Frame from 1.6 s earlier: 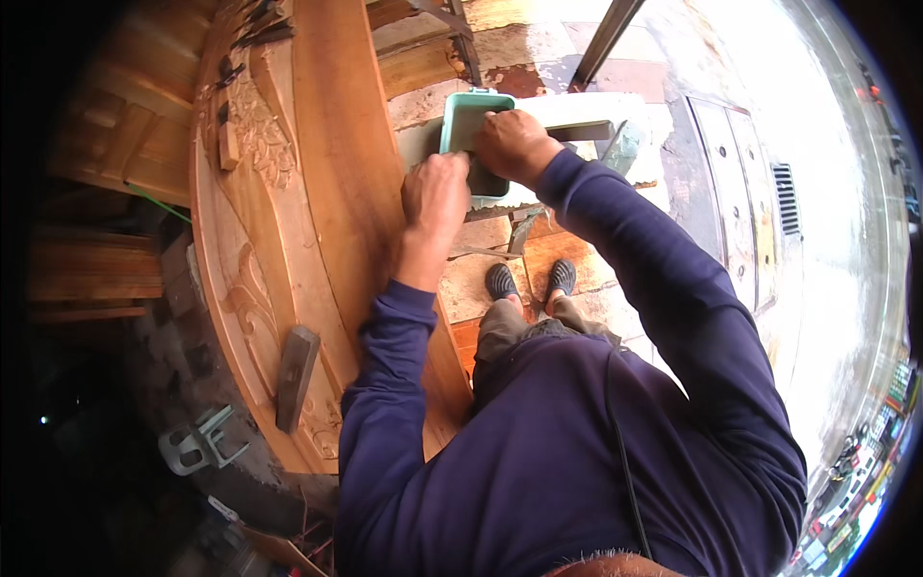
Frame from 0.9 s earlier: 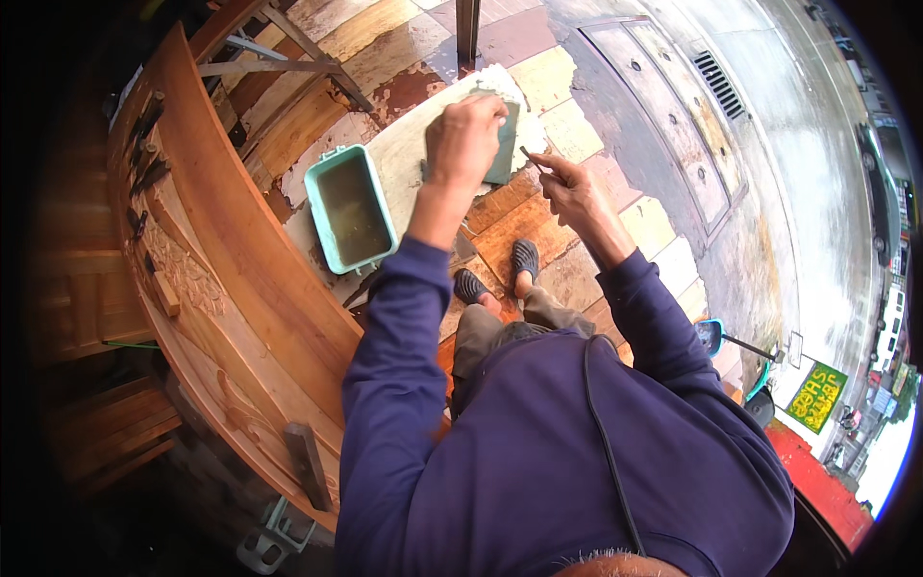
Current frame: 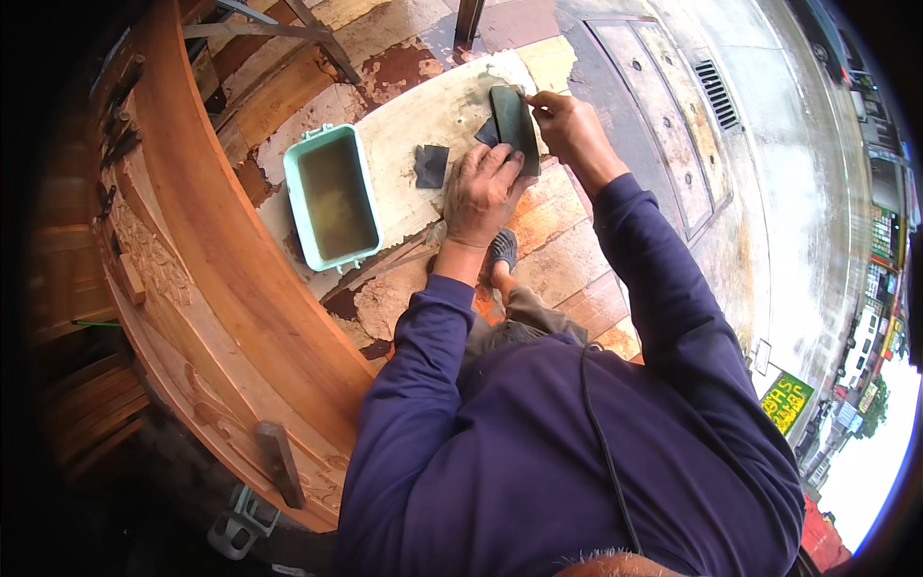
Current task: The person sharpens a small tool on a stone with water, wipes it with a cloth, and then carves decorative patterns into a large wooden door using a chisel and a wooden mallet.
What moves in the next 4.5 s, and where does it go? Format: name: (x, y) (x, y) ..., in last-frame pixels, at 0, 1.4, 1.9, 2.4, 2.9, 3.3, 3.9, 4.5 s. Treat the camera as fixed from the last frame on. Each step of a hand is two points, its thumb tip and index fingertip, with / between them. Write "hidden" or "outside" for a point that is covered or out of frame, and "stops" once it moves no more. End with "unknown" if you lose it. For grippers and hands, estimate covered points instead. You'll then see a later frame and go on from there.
thin dark steel carving chisel: (555, 137) (556, 120) (537, 158) (545, 126) (551, 116) (552, 136) (544, 146) (541, 146)
right hand: (537, 111)/(527, 102) (539, 111)/(530, 104) (526, 141)/(517, 133) (535, 114)/(524, 108) (543, 96)/(529, 89) (543, 123)/(529, 115) (543, 133)/(527, 125) (540, 137)/(522, 127)

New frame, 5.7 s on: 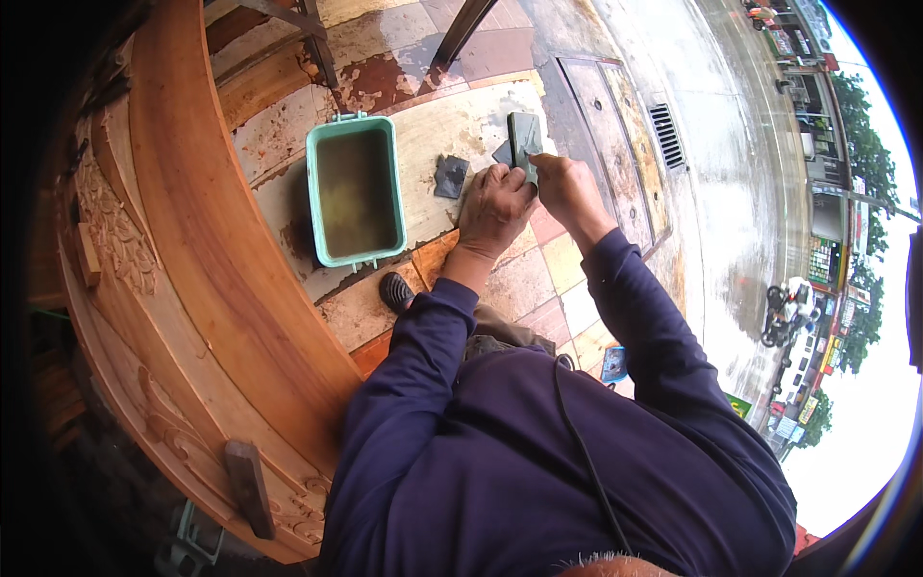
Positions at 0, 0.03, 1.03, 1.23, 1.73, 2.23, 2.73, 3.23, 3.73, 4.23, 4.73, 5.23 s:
thin dark steel carving chisel: (544, 177) (546, 174) (555, 146) (542, 174) (551, 157) (571, 140) (611, 236) (653, 259) (672, 241) (671, 227) (664, 226) (658, 258)
left hand: (537, 200)/(526, 194) (538, 200)/(528, 194) (543, 202)/(533, 193) (537, 197)/(527, 189) (540, 202)/(531, 194) (542, 206)/(531, 199) (560, 185)/(557, 175) (674, 213)/(664, 209) (699, 205)/(694, 207) (683, 209)/(682, 195) (664, 202)/(666, 184) (665, 195)/(692, 182)
right hand: (542, 165)/(530, 158) (547, 155)/(534, 148) (553, 138)/(540, 128) (545, 155)/(532, 146) (555, 148)/(539, 138) (567, 121)/(557, 113) (621, 192)/(608, 186) (655, 221)/(648, 215) (680, 223)/(676, 210) (664, 211)/(658, 201) (652, 212)/(647, 197) (656, 205)/(646, 190)

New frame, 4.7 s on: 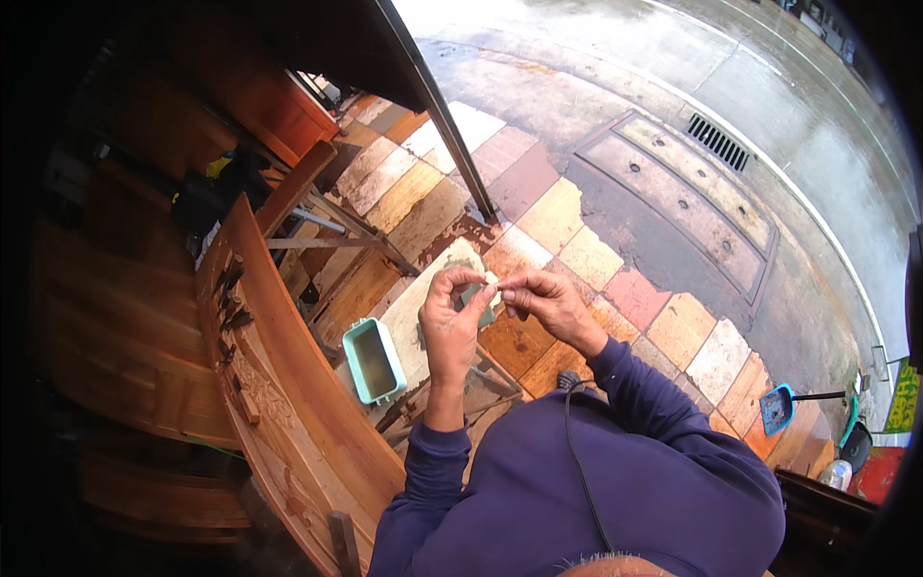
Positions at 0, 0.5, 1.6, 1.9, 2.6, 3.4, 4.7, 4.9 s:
thin dark steel carving chisel: (525, 301) (521, 332) (476, 382) (461, 367) (425, 323) (513, 300) (501, 286) (505, 291)
left hand: (492, 290)/(477, 279) (478, 289)/(470, 270) (419, 335)/(417, 329) (380, 363)/(383, 359) (379, 365)/(384, 364) (485, 314)/(478, 304) (496, 322)/(488, 316) (492, 322)/(484, 318)
right hand: (509, 297)/(498, 290) (494, 295)/(482, 289) (447, 355)/(429, 341) (433, 367)/(414, 357) (387, 341)/(396, 339) (495, 288)/(489, 279) (486, 278)/(483, 273) (488, 284)/(485, 280)

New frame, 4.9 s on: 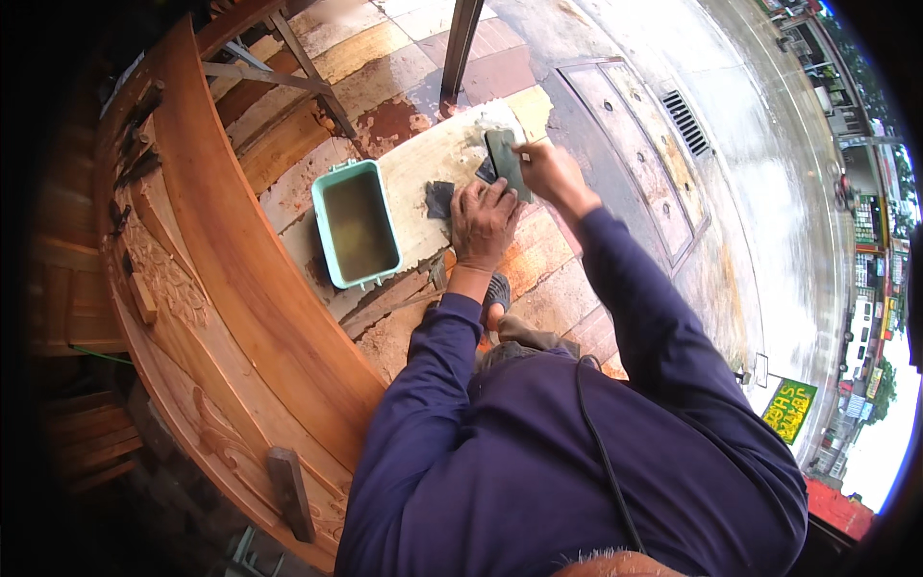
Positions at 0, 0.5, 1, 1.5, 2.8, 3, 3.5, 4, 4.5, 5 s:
thin dark steel carving chisel: (537, 175) (534, 201) (545, 171) (535, 202) (569, 267) (589, 263) (614, 271) (615, 271) (625, 279) (613, 273)
left hand: (519, 205)/(511, 197) (517, 205)/(507, 197) (528, 204)/(519, 196) (515, 205)/(506, 198) (551, 218)/(546, 221) (563, 211)/(560, 220) (586, 222)/(584, 226) (598, 241)/(593, 226) (605, 240)/(597, 219) (594, 228)/(606, 207)
right hand: (521, 160)/(514, 154) (524, 173)/(513, 166) (534, 154)/(524, 144) (519, 174)/(510, 164) (555, 248)/(536, 243) (578, 243)/(559, 233) (602, 250)/(581, 245) (602, 254)/(583, 246) (611, 257)/(591, 245) (611, 252)/(588, 237)

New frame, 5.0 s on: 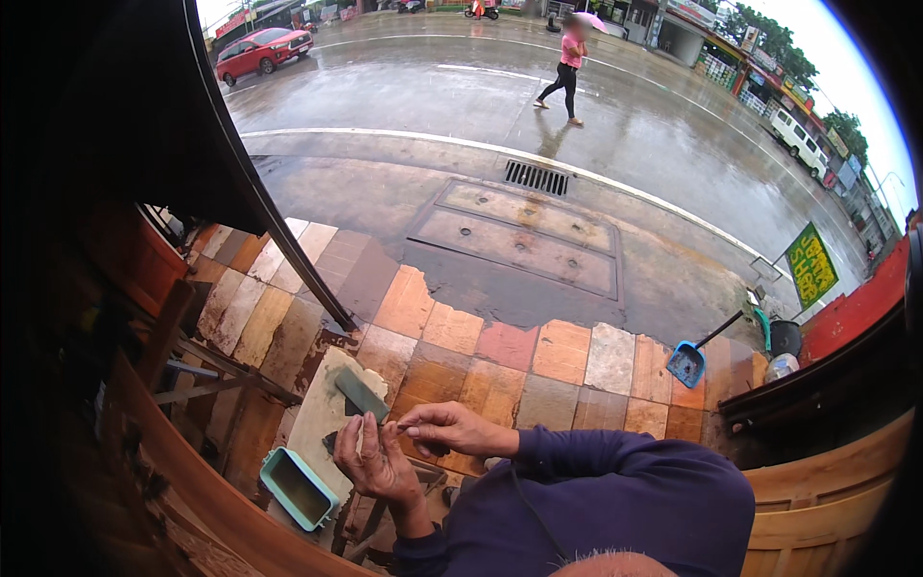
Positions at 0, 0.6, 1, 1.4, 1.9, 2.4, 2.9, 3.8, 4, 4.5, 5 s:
thin dark steel carving chisel: (433, 437) (422, 462) (421, 471) (416, 487) (408, 483) (388, 492) (372, 491) (401, 465) (391, 470) (354, 508) (348, 523)
left hand: (386, 426)/(370, 415) (376, 449)/(356, 440) (359, 464)/(364, 450) (345, 483)/(367, 480) (369, 487)/(359, 483) (344, 495)/(326, 491) (329, 491)/(314, 484) (323, 471)/(337, 444) (321, 470)/(353, 459) (297, 530)/(320, 514) (301, 550)/(313, 528)
right hand: (415, 428)/(396, 429) (401, 455)/(385, 455) (403, 464)/(386, 462) (399, 486)/(382, 483) (400, 485)/(386, 487) (377, 494)/(363, 496) (362, 495)/(348, 492) (387, 466)/(374, 461) (381, 473)/(370, 469) (346, 514)/(342, 516) (338, 532)/(333, 535)

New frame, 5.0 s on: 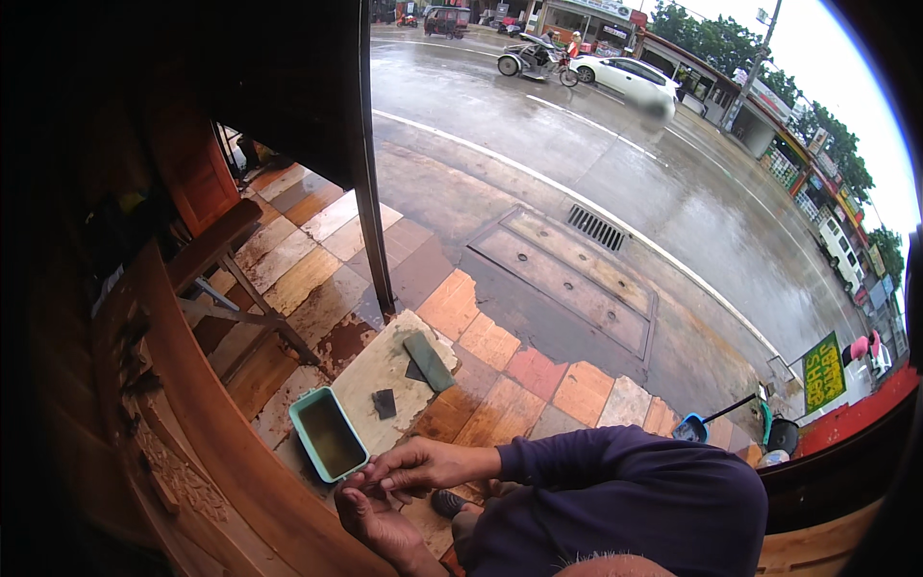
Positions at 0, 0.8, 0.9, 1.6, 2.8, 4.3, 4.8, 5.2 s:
thin dark steel carving chisel: (399, 477) (372, 396) (370, 398) (484, 397) (460, 381) (456, 385) (472, 379) (461, 395)
left hand: (337, 497)/(356, 475) (333, 484)/(327, 479) (331, 477)/(325, 472) (340, 410)/(340, 410) (446, 391)/(432, 385) stops
right hand: (386, 485)/(375, 489) (340, 422)/(341, 423) (338, 424)/(343, 424) (464, 389)/(452, 375) (439, 362)/(433, 357) (438, 363)/(429, 358) (438, 354)/(434, 346) (438, 368)/(429, 362)

